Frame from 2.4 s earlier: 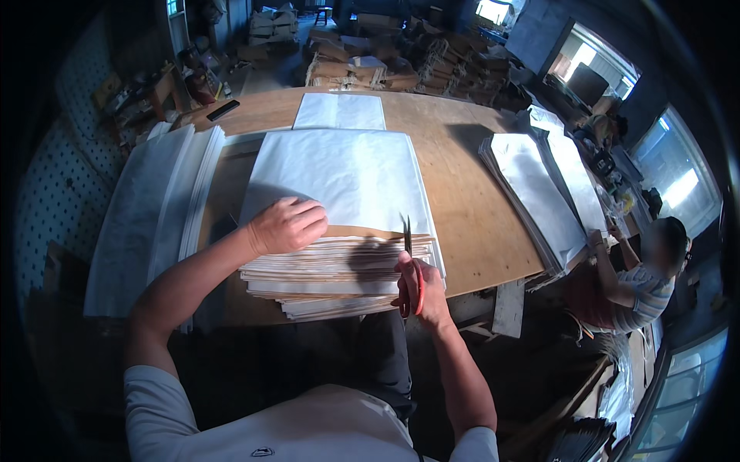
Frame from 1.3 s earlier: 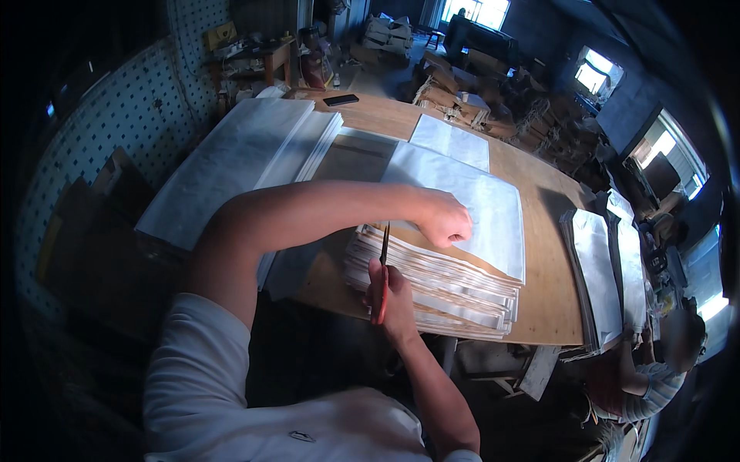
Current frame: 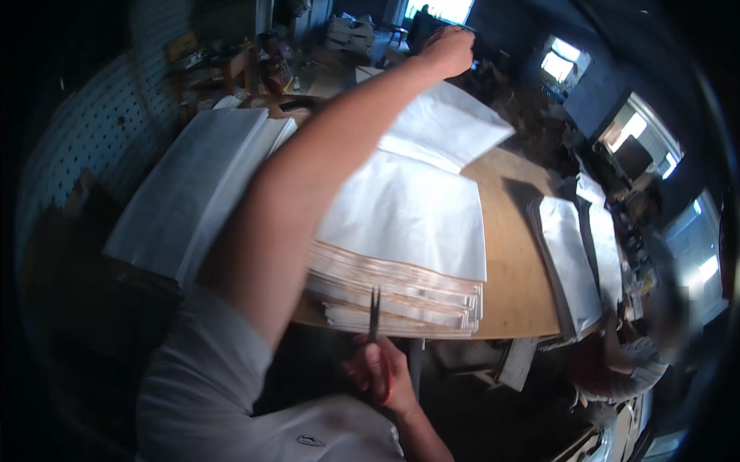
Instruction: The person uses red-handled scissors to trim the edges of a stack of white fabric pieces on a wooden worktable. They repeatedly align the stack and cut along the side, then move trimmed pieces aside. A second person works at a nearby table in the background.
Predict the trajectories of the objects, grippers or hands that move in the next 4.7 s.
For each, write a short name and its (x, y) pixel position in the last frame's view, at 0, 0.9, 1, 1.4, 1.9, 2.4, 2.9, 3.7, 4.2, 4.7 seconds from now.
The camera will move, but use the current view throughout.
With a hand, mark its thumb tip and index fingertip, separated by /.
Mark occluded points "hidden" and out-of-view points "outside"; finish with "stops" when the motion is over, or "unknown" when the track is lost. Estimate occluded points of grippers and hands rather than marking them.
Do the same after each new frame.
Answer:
red-handled scissors: (373, 341) (414, 337) (416, 324) (412, 309) (411, 306) (413, 304) (429, 310) (466, 303) (461, 306) (361, 303)
white fabric bag: (445, 121) (415, 143) stops
left hand: (467, 48)/(467, 47) (397, 264)/(420, 232) (397, 264)/(420, 232) (395, 263)/(420, 233) (395, 264)/(419, 234) (394, 264)/(420, 234) (396, 246)/(395, 243) (392, 245)/(397, 242) (392, 247)/(394, 244) (405, 244)/(398, 240)
right hand: (370, 344)/(357, 342) (419, 340)/(391, 340) (426, 324)/(392, 325) (427, 301)/(391, 307) (424, 299)/(389, 305) (425, 296)/(390, 303) (433, 309)/(407, 315) (468, 294)/(449, 314) (460, 297)/(443, 313) (351, 303)/(348, 313)

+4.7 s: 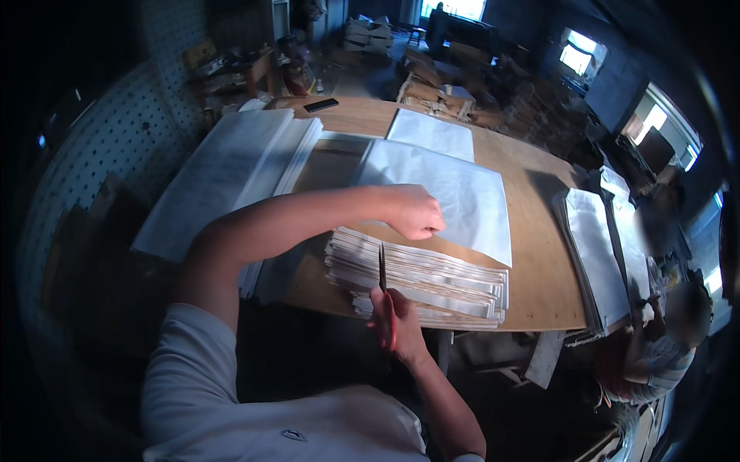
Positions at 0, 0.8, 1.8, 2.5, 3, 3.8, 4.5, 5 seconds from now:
red-handled scissors: (385, 290) (361, 261) (435, 324) (432, 295) (431, 296) (445, 311) (433, 295) (432, 290)
white fabric bag: (437, 196) (438, 199) (454, 109) (434, 135) stops
left hand: (427, 231)/(420, 227) (430, 237)/(426, 236) (501, 170)/(510, 159) (411, 256)/(439, 224) (411, 255)/(438, 227) (411, 253)/(420, 229) (416, 254)/(434, 226) (419, 254)/(433, 226)
right hand: (375, 289)/(372, 301) (350, 243)/(345, 268) (437, 326)/(413, 328) (442, 290)/(410, 298) (440, 292)/(408, 302) (456, 308)/(425, 312) (441, 288)/(413, 300) (442, 282)/(413, 291)

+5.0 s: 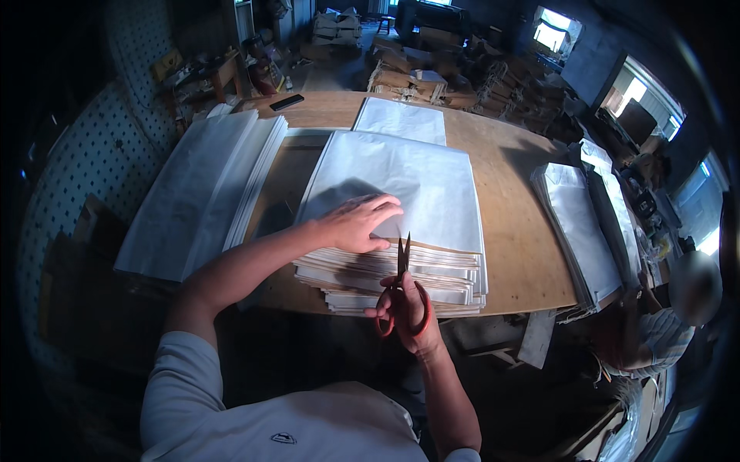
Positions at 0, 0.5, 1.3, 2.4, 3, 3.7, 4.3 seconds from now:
red-handled scissors: (401, 281) (457, 280) (455, 278) (327, 257) (323, 281) (401, 317) (408, 313)
white fabric bag: (392, 191) (400, 186) (397, 187) (399, 184) (399, 184) (416, 98) (400, 119)
left hand: (386, 245)/(399, 214) (375, 227)/(376, 224) (376, 228)/(375, 227) (389, 229)/(387, 225) (393, 216)/(388, 215) (392, 221)/(420, 193) (361, 230)/(368, 218)
right hand: (410, 272)/(382, 284) (458, 271)/(439, 290) (448, 268)/(440, 292) (313, 243)/(316, 270) (313, 276)/(317, 296) (403, 316)/(380, 321) (408, 315)/(387, 321)

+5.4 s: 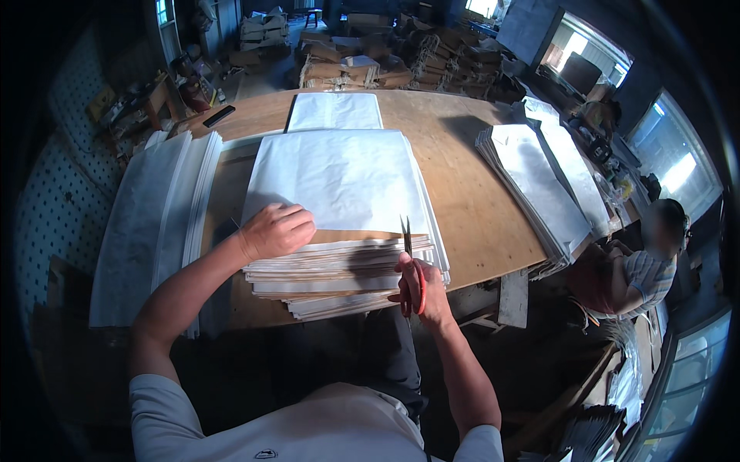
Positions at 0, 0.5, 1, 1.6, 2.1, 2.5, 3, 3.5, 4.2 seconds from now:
red-handled scissors: (409, 260) (402, 290) (271, 275) (271, 271) (317, 333) (370, 317) (363, 293) (366, 290) (361, 302)
white fabric bag: (335, 182) (335, 182) (340, 177) (346, 176) (364, 172) (344, 78) (331, 112) stops
left hand: (306, 228)/(303, 229) (311, 227)/(303, 226) (318, 223)/(313, 223) (320, 224)/(317, 225) (336, 142)/(328, 145) (379, 145)/(386, 129) (294, 260)/(324, 212) (286, 254)/(316, 216) (294, 250)/(306, 221)
right hand: (404, 253)/(397, 276) (389, 288)/(388, 304) (257, 275)/(270, 295) (253, 263)/(266, 281) (303, 339)/(304, 342) (368, 322)/(352, 325) (372, 284)/(344, 299) (374, 283)/(346, 298) (368, 298)/(343, 311)

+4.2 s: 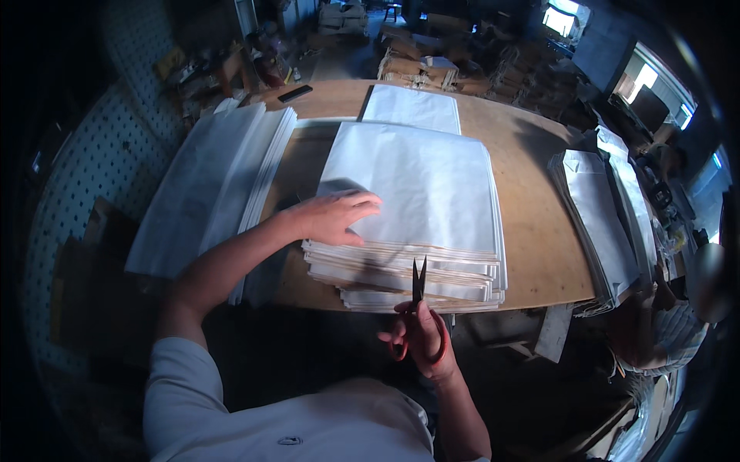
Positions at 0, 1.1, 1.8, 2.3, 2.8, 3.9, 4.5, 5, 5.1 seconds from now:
red-handled scissors: (417, 304) (480, 290) (481, 273) (472, 299) (344, 273) (355, 317) (420, 315) stops
white fabric bag: (407, 187) (420, 181) (418, 182) (410, 181) (410, 181) (418, 180) (418, 86) (416, 110) (416, 110)
left hand: (359, 239)/(377, 213) (390, 224)/(386, 225) (386, 227)/(382, 228) (386, 226)/(379, 226) (397, 221)/(396, 219) (412, 179)/(409, 179) (378, 247)/(403, 208) (380, 244)/(399, 213) (382, 245)/(400, 214)
right hand: (425, 301)/(396, 309) (486, 283)/(461, 299) (480, 261)/(465, 284) (464, 295)/(455, 312) (331, 266)/(334, 288) (342, 321)/(343, 332) (422, 317)/(400, 323) stops

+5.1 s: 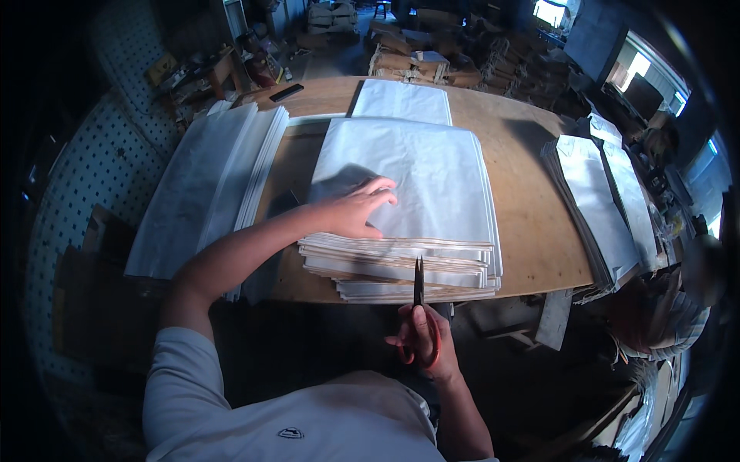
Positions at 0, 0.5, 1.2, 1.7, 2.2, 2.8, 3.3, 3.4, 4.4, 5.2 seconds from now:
red-handled scissors: (419, 305) (421, 308) (428, 313) (428, 313) (454, 298) (445, 296) (469, 279) (462, 277) (470, 263) (335, 273)
left hand: (376, 235)/(393, 203) (414, 239)/(421, 199) (415, 236)/(419, 202) (406, 224)/(409, 219) (390, 216)/(379, 212) (394, 214)/(391, 208) (402, 212)/(402, 208) (403, 212)/(405, 206) (398, 219)/(401, 214) (401, 218)/(400, 216)
right hand: (418, 307)/(399, 314) (422, 309)/(402, 316) (429, 314)/(407, 321) (428, 314)/(408, 320) (455, 298)/(433, 305) (446, 298)/(425, 303) (474, 277)/(448, 287) (471, 275)/(443, 286) (464, 252)/(454, 276) (320, 263)/(328, 290)

